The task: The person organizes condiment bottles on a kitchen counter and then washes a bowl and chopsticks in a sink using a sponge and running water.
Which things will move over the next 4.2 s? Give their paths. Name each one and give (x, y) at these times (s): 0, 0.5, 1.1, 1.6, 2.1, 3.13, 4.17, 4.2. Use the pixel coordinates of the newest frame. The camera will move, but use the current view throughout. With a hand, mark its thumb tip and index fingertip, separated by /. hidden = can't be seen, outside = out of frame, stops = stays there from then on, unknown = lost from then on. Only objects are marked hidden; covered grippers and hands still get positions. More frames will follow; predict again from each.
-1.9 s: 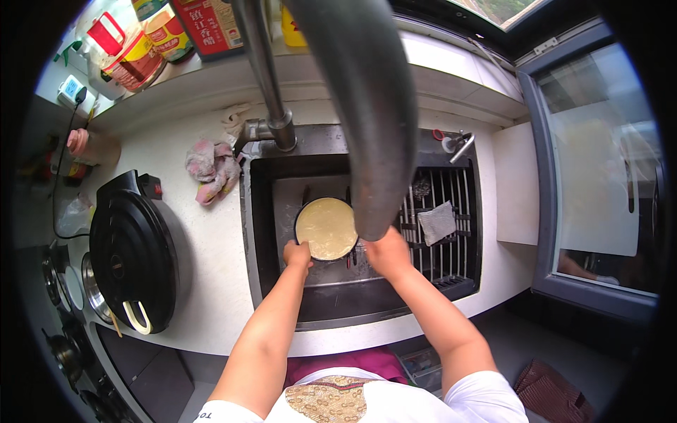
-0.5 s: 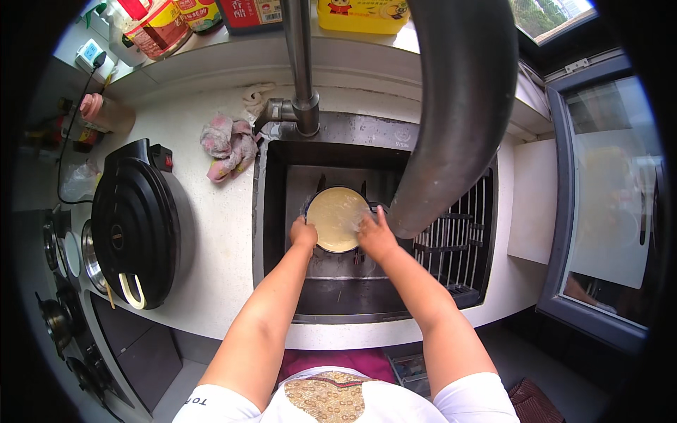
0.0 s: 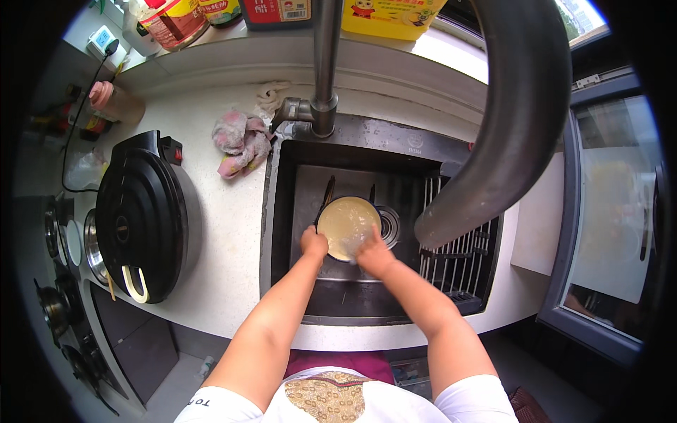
cream enamel bowl with dark rim: (348, 227) (342, 226) (337, 226) (338, 230) (336, 231) (341, 214) (359, 218) (359, 217)
gray dish sponge: (358, 244) (343, 247) (355, 231) (337, 221) (343, 217) (359, 249) (344, 254) (345, 252)
left hand: (321, 232)/(318, 231) (316, 233)/(310, 232) (310, 234)/(306, 229) (310, 245)/(313, 239) (308, 247)/(311, 238) (300, 231)/(313, 209) (281, 111)/(280, 104) (279, 110)/(278, 104)
right hand: (358, 251)/(356, 244) (352, 257)/(346, 248) (360, 249)/(353, 237) (334, 240)/(327, 223) (337, 238)/(335, 222) (357, 251)/(361, 249) (352, 259)/(352, 258) (353, 259)/(353, 258)

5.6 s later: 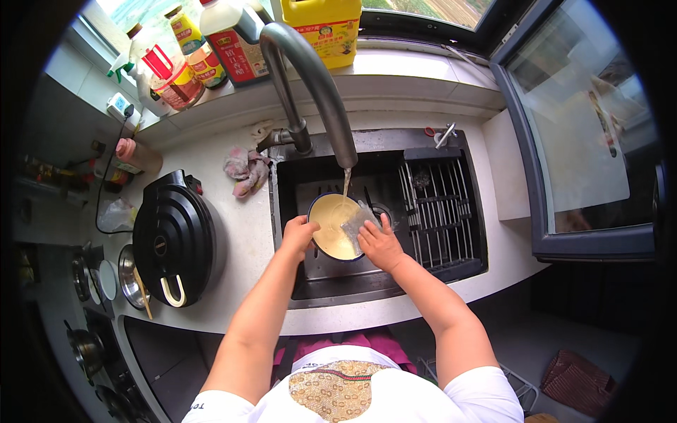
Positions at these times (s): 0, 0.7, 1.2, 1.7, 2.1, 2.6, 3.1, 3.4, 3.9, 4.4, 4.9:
cream enamel bowl with dark rim: (337, 226) (345, 231) (350, 210) (341, 210) (342, 207) (337, 195) (335, 201) (341, 204) (346, 218) (349, 202) (341, 200)
gray dish sponge: (360, 224) (367, 248) (378, 185) (351, 194) (371, 188) (353, 203) (379, 215) (365, 193) (355, 185) (377, 196) (351, 216)
left hand: (315, 227)/(315, 218) (316, 221)/(322, 205) (322, 195)/(331, 205) (321, 205)/(328, 219) (307, 202)/(323, 203) (323, 196)/(335, 193) (304, 204)/(313, 198) (315, 207)/(324, 203) (320, 215)/(328, 215) (306, 200)/(314, 207) (324, 206)/(332, 215)
right hand: (362, 246)/(359, 236) (367, 253)/(366, 243) (377, 201)/(374, 190) (347, 206)/(349, 192) (369, 185)/(359, 186) (346, 215)/(351, 202) (382, 210)/(383, 202) (374, 204)/(375, 192) (364, 186)/(362, 177) (373, 187)/(364, 189) (343, 222)/(347, 213)

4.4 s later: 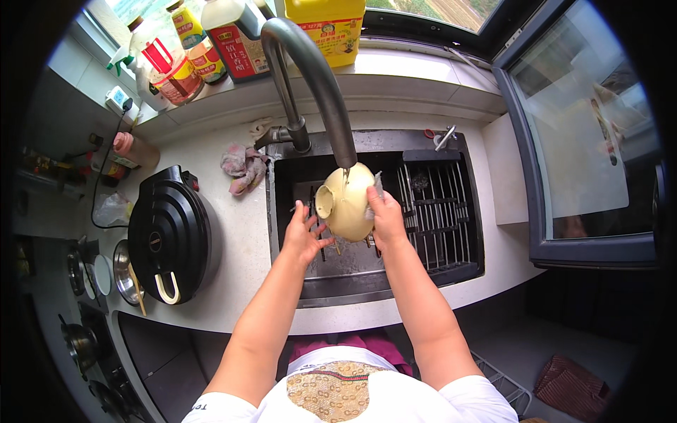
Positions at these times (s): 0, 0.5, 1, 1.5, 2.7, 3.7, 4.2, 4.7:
cream enamel bowl with dark rim: (346, 202) (338, 200) (328, 219) (328, 230) (252, 272) stops
gray dish sponge: (374, 197) (348, 217) (347, 239) (327, 221) (340, 232) (345, 242) stops
bunch of black and wooden chopsticks: (334, 244) (334, 244) (334, 244) (334, 244) (334, 244) (360, 195) (356, 213) (345, 221)
left hand: (302, 199)/(310, 206) (320, 206)/(328, 215) (311, 222)/(315, 213) (328, 249)/(312, 214) (270, 317)/(272, 314) (331, 228)/(308, 228) (332, 226)/(326, 228) (336, 226)/(337, 226)
right hand: (370, 188)/(361, 189) (339, 223)/(343, 214) (356, 260)/(339, 244) (329, 230)/(332, 207) (343, 234)/(338, 222) (361, 228)/(371, 220) (349, 230)/(354, 231) (340, 240)/(342, 244)

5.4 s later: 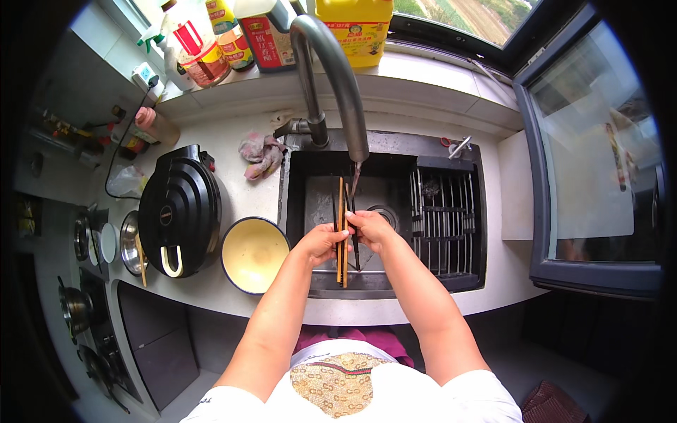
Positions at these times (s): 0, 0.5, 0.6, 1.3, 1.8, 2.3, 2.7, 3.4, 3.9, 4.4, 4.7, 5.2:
gray dish sponge: (351, 238) (351, 238) (351, 238) (351, 238) (351, 238) (352, 246) (349, 238) (362, 200) (358, 194) (378, 193) (376, 209) (386, 177)
bunch of black and wooden chopsticks: (345, 231) (345, 229) (347, 227) (341, 235) (327, 226) (331, 225) (331, 225) (353, 231) (351, 227) (315, 204) (263, 121) (267, 118)
left hand: (348, 231)/(352, 231) (347, 231)/(347, 238) (347, 234)/(348, 241) (323, 243)/(346, 248) (333, 246)/(336, 251) (337, 246)/(340, 251) (335, 246)/(338, 251) (350, 244)/(353, 260) (352, 243)/(354, 257) (327, 243)/(326, 250) (282, 149)/(286, 155) (289, 148)/(292, 151)
right hand: (348, 215)/(343, 220) (345, 212)/(341, 212) (346, 210)/(342, 210) (338, 219)/(334, 220) (350, 246)/(350, 242) (358, 255)/(357, 254) (356, 241)/(355, 236) (358, 195)/(348, 208) (356, 189)/(346, 196) (378, 193)/(376, 191) (370, 201)/(369, 205) (387, 163)/(375, 174)

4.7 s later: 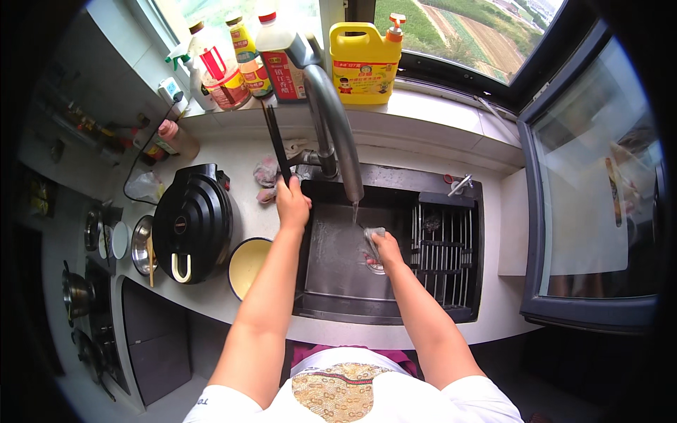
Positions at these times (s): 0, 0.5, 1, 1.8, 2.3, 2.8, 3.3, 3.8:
gray dish sponge: (373, 241) (381, 220) (406, 73) (392, 46) (375, 49) (390, 59) (408, 234) (362, 250)
bunch of black and wooden chopsticks: (278, 149) (282, 147) (361, 197) outside outside outside (404, 222) (377, 253)
left hand: (293, 177)/(297, 183) (300, 178)/(303, 180) (370, 234)/(373, 239) (385, 4)/(379, 15) (397, 10)/(388, 21) outside/(413, 12) (391, 272)/(383, 276) (368, 268)/(369, 288)
right hand: (372, 232)/(371, 235) (389, 198)/(378, 207) (433, 45)/(394, 54) (410, 19)/(381, 24) (392, 22)/(380, 23) (421, 32)/(388, 35) (430, 228)/(413, 219) (380, 237)/(368, 244)

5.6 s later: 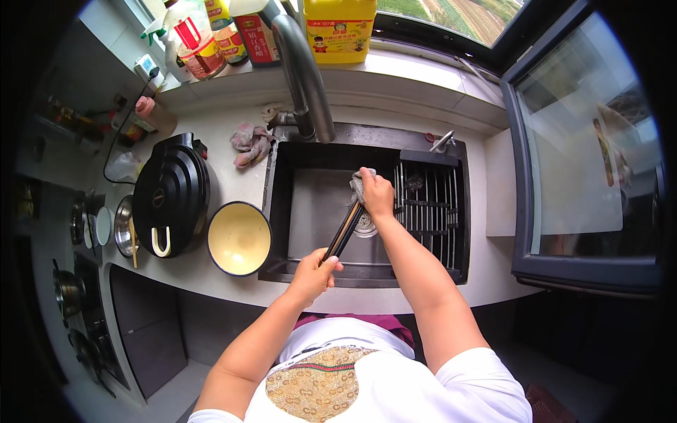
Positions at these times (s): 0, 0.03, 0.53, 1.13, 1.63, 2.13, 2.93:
gray dish sponge: (361, 185) (359, 186) (341, 202) (350, 184) (338, 206) (358, 186) (352, 197)
bunch of black and wooden chopsticks: (345, 228) (345, 228) (333, 198) (340, 222) (344, 199) (348, 226) (339, 234)
left hand: (336, 256)/(339, 260) (336, 257)/(338, 261) (324, 231)/(333, 240) (328, 230)/(336, 245) (334, 229)/(336, 242) (340, 242)/(343, 261) (334, 247)/(336, 266)
right hand: (363, 169)/(364, 182) (361, 169)/(364, 182) (354, 197)/(343, 194) (354, 182)/(340, 183) (346, 196)/(334, 201) (353, 185)/(342, 189) (350, 194)/(338, 200)

